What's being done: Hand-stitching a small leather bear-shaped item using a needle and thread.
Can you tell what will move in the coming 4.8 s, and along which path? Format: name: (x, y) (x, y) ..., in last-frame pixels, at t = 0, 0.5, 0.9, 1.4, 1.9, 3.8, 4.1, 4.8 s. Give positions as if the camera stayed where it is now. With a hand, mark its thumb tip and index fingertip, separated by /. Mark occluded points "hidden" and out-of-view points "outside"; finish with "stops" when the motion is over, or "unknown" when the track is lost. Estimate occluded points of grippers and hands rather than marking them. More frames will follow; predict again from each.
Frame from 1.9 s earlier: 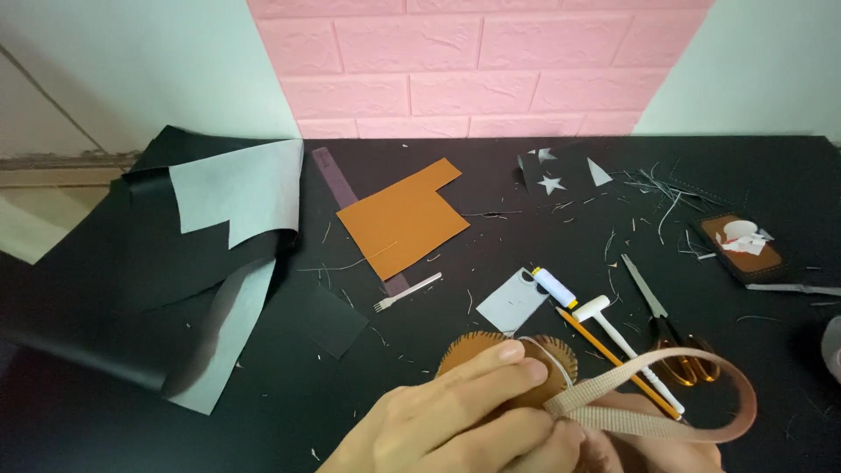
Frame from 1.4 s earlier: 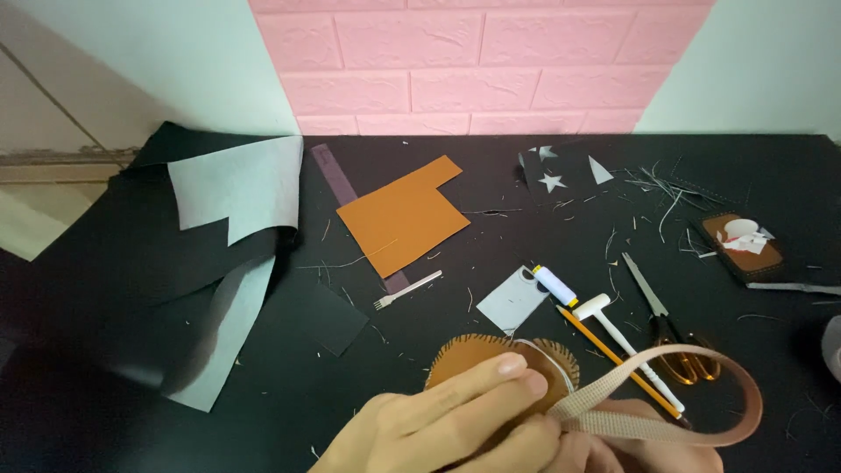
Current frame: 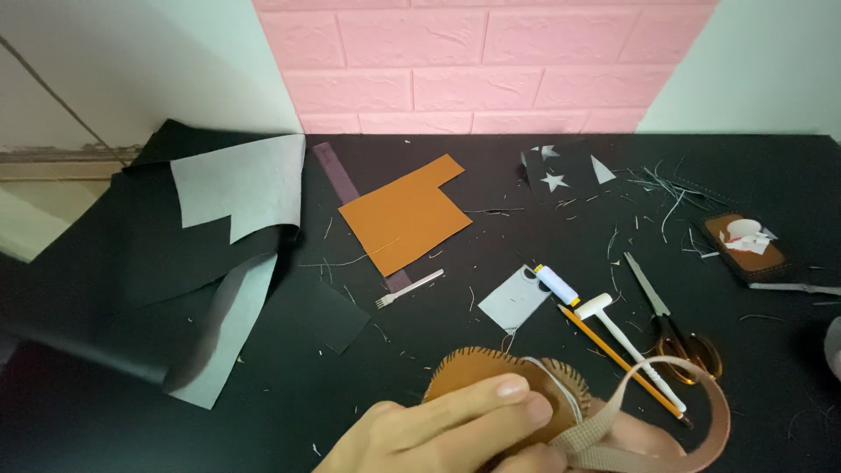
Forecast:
brown leather bear with loop strap: (506, 405) (512, 407) (511, 411) (509, 413) (512, 411) (502, 400) (514, 402) (506, 355)
left hand: outside/(553, 452) outside/(572, 458) outside/(568, 464) outside/(555, 466) outside/(554, 466) (545, 469)/(555, 448) (542, 471)/(571, 436) (539, 365)/(541, 357)
right hand: (631, 432)/(521, 378) (657, 419)/(528, 361) unknown

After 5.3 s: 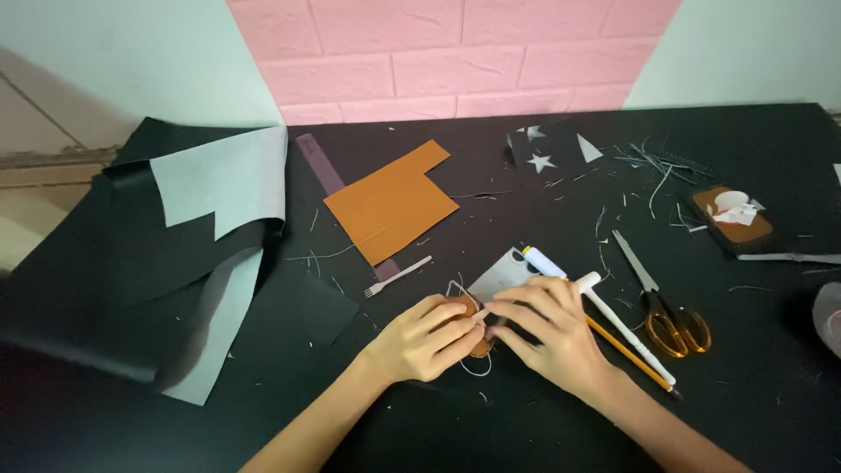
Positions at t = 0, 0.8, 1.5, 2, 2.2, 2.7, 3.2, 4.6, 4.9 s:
brown leather bear with loop strap: (469, 325) (462, 317) (460, 322) (460, 328) (461, 330) (459, 331) (457, 335) (449, 340) (460, 358)
sewing needle with white thread: hidden (461, 280) (460, 282) (462, 282) (460, 283) (461, 282) hidden (473, 312) (486, 281)
left hand: (477, 327)/(480, 327) (470, 327)/(472, 329) (466, 326)/(472, 326) (469, 336)/(474, 335) (470, 341)/(473, 339) (466, 339)/(471, 337) (463, 336)/(463, 341) (466, 333)/(468, 328) (480, 359)/(487, 350)
right hand: (490, 327)/(489, 308) (470, 338)/(476, 326) (469, 330)/(474, 337) (474, 330)/(483, 339) (475, 333)/(486, 340) (471, 332)/(483, 342) (472, 336)/(474, 334) (473, 323)/(470, 337) (492, 287)/(481, 302)

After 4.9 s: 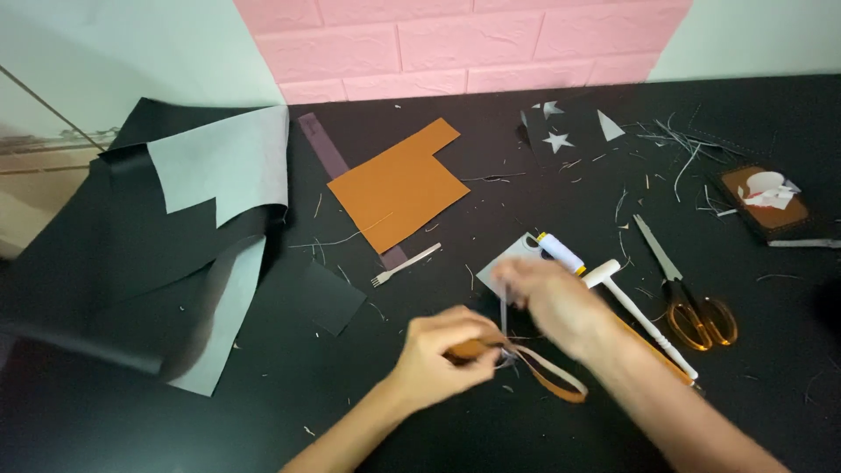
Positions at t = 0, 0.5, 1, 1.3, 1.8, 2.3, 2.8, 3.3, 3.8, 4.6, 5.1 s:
brown leather bear with loop strap: (473, 348) (462, 329) (459, 325) (456, 317) stops
sewing needle with white thread: (501, 267) (593, 164) (647, 144) (576, 189) (503, 262) (621, 164) (742, 140) (751, 160) (770, 173) (767, 198) (762, 148)
left hand: (494, 349)/(502, 341) (485, 326)/(485, 318) (483, 318)/(481, 305) (475, 312)/(473, 300) (471, 310)/(471, 296) (471, 303)/(472, 290) (473, 302)/(468, 299) (469, 302)/(466, 299) (469, 301)/(467, 300) (469, 303)/(468, 292) (467, 301)/(467, 287)
right hand: (506, 273)/(494, 289) (595, 176)/(583, 173) (649, 155)/(634, 153) (589, 214)/(571, 205) (490, 283)/(485, 282) (609, 195)/(591, 176) (732, 164)/(730, 156) (744, 175)/(736, 175) (761, 187)/(757, 177) (768, 203)/(768, 183) (748, 163)/(756, 155)

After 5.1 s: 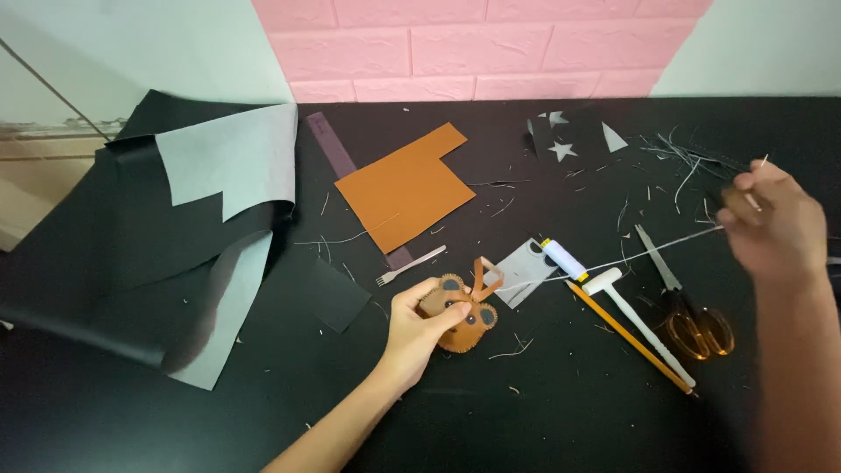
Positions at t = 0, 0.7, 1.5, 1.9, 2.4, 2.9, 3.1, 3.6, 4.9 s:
brown leather bear with loop strap: (457, 317) (467, 319) (481, 305) (487, 310) (499, 326) (500, 358) (498, 358) (499, 363) (502, 376)
sewing needle with white thread: (761, 167) (525, 296) (519, 314) (516, 325) (516, 333) hidden hidden hidden hidden
left hand: (470, 304)/(471, 291) (479, 310)/(478, 289) (479, 311)/(487, 320) (496, 326)/(497, 324) (499, 335)/(504, 332) (499, 332)/(503, 332) (498, 329)/(500, 331) (500, 331)/(497, 339) (507, 343)/(507, 346)
right hand: (747, 181)/(754, 174) (536, 302)/(524, 309) (535, 326)/(523, 315) (536, 341)/(521, 327) (537, 340)/(522, 340) (526, 324)/(507, 335) (523, 327)/(505, 334) (523, 335)/(509, 334) (528, 345)/(516, 337)

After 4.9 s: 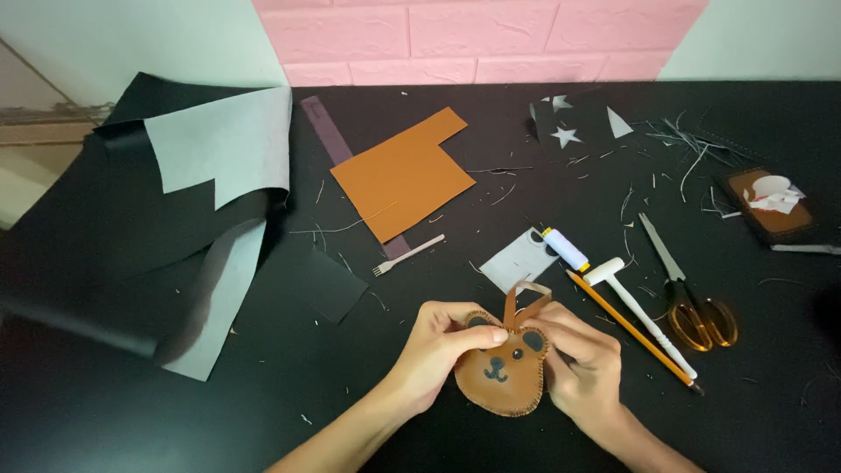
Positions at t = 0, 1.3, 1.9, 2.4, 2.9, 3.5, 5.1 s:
brown leather bear with loop strap: (501, 368) (499, 358) (497, 357) (496, 353) (499, 359) (497, 351) (496, 336)
left hand: (506, 334)/(506, 337) (500, 330)/(496, 340) (499, 329)/(495, 340) (493, 330)/(491, 338) (503, 332)/(496, 336) (497, 327)/(492, 333) (493, 311)/(493, 319)
right hand: (527, 336)/(515, 329) (532, 337)/(506, 324) (526, 337)/(502, 322) (532, 331)/(509, 316) (510, 329)/(503, 330) (509, 325)/(503, 324) (828, 171)/(809, 166)

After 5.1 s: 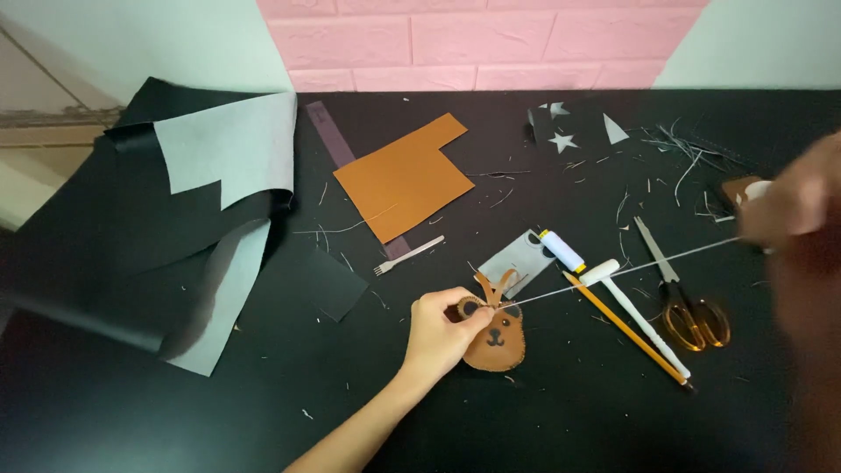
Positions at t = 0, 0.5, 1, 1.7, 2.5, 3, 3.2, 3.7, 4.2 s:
brown leather bear with loop strap: (493, 335) (494, 334) (498, 334) (493, 334) (494, 330) (494, 330) (495, 329) (491, 322) (484, 311)
sewing needle with white thread: hidden hidden hidden (505, 319) (507, 315) (505, 315) (507, 316) (504, 310) (493, 302)
left hand: (490, 311)/(490, 318) (488, 312)/(490, 314) (493, 311)/(494, 311) (490, 317)/(498, 311) (494, 313)/(499, 305) (491, 312)/(496, 308) (493, 313)/(497, 309) (488, 310)/(494, 308) (478, 299)/(484, 298)

